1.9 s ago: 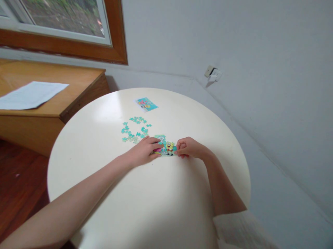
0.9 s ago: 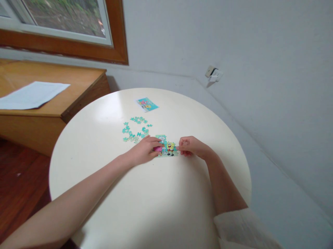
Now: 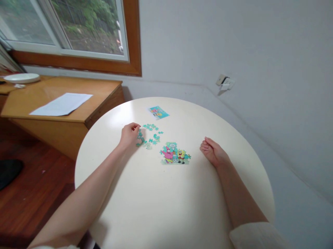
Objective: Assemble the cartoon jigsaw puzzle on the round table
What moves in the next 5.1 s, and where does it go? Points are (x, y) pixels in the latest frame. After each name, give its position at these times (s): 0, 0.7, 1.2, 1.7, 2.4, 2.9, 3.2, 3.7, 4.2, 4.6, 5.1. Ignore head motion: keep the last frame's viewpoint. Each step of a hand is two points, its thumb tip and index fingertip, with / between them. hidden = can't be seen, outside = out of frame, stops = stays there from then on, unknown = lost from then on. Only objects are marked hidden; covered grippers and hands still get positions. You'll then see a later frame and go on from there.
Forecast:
small turquoise jigsaw piece: (145, 143) (145, 143) (145, 143) (145, 143) (145, 142) (145, 142) (145, 141) (145, 141) (149, 136) (153, 136) (155, 138)
left hand: (138, 127)/(141, 128) (135, 131)/(137, 131) (138, 133)/(138, 134) (143, 139)/(144, 140) (144, 143)/(144, 143) (144, 143)/(144, 143) (144, 142)/(145, 142) (143, 143)/(145, 143) (147, 139)/(148, 139) (151, 137)/(154, 134) (153, 138)/(155, 137)

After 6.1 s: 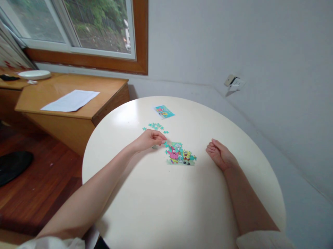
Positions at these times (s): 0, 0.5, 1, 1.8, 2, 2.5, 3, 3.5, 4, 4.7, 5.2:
small turquoise jigsaw piece: (166, 145) (169, 149) stops
left hand: (165, 143)/(165, 142) (169, 149)/(168, 149) (169, 150)/(170, 152) (166, 153)/(169, 154) (168, 153)/(169, 154) (170, 147)/(170, 149) (167, 150)/(168, 153) (165, 152)/(168, 156) (166, 153)/(168, 155) stops

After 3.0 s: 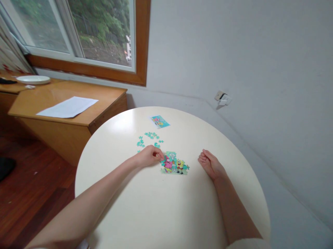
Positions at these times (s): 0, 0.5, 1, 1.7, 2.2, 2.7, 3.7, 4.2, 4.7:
left hand: (161, 159)/(163, 162) (160, 161)/(163, 165) (160, 162)/(163, 165) (161, 162)/(163, 163) (162, 162)/(162, 163) (163, 167)/(162, 168) (153, 146)/(155, 149) (151, 146)/(155, 145) (154, 150)/(158, 148)

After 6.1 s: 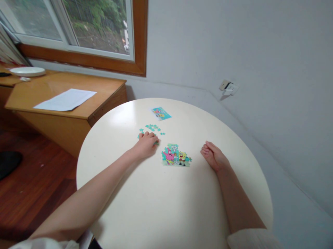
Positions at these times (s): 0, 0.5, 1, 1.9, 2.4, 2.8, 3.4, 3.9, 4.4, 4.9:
small turquoise jigsaw piece: (158, 141) (158, 141) (157, 138) (155, 132) (155, 131) (158, 131) (158, 134) (159, 138) stops
left hand: (156, 144)/(158, 145) (156, 145)/(157, 145) (158, 145)/(157, 145) (158, 130)/(155, 134) (155, 129)/(152, 132) (156, 132)/(156, 131) (158, 135)/(160, 132) (161, 136)/(156, 135) stops

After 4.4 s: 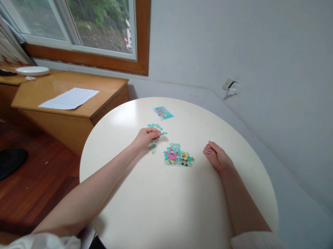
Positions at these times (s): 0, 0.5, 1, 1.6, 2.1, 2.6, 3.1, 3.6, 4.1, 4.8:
small turquoise jigsaw piece: (161, 136) (162, 136) (165, 141) (167, 146) stops
left hand: (163, 134)/(159, 133) (164, 135)/(160, 135) (164, 140)/(162, 140) (165, 145)/(168, 146) (165, 146)/(168, 147) (163, 146)/(168, 147) (163, 147)/(168, 148) (164, 147)/(169, 149) (164, 147)/(169, 148) (156, 140)/(162, 140)
right hand: (208, 142)/(212, 146) (202, 143)/(205, 146) (179, 157)/(178, 147) stops

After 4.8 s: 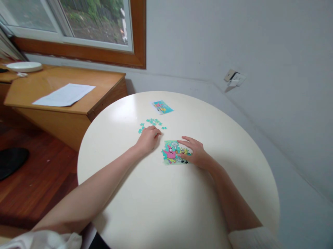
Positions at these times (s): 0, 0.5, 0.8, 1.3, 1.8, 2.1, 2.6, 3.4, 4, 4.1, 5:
small turquoise jigsaw piece: (155, 129) (155, 129) (155, 129) (155, 129) (155, 130) (155, 131) (154, 132) (157, 131) (161, 132) (162, 132) (174, 145)
left hand: (156, 135)/(161, 135) (143, 127)/(148, 127) (141, 125)/(145, 125) (147, 127)/(152, 126) (154, 132)/(157, 135) (154, 133)/(156, 133) (155, 134)/(156, 133) (154, 136)/(156, 135) (158, 132)/(161, 131) (160, 132)/(162, 132) (173, 149)/(173, 146)

